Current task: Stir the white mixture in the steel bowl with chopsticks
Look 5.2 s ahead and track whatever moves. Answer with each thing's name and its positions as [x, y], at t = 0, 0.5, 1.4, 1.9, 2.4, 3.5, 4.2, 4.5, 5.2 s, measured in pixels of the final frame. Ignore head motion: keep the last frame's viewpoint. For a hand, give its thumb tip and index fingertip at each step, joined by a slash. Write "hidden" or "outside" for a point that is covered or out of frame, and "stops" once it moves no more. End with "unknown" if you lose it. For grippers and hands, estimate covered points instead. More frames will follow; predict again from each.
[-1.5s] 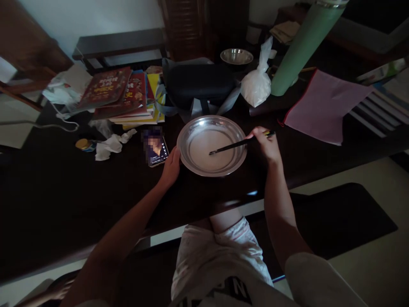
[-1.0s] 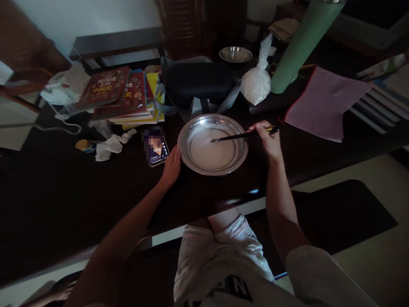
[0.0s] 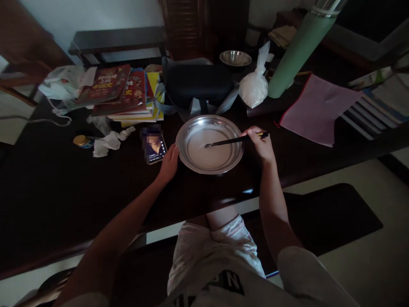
pair of black chopsticks: [237, 140] [245, 139] [236, 140] [244, 140] [236, 139] [242, 138] stops

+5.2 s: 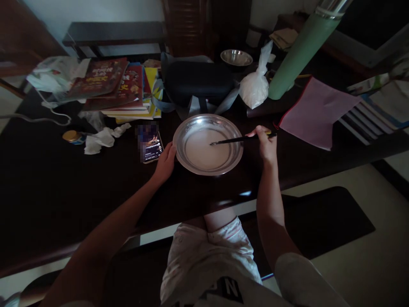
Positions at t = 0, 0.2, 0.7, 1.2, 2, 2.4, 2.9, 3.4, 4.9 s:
pair of black chopsticks: [243, 139] [234, 142] [242, 138] [241, 143] [238, 144] [234, 142] [239, 139] [241, 142] [241, 142]
right hand: [254, 126]/[246, 137] [248, 130]/[243, 140] [254, 126]/[247, 138] [252, 128]/[246, 140] [250, 129]/[244, 141] [246, 132]/[242, 142] [250, 128]/[244, 139] stops

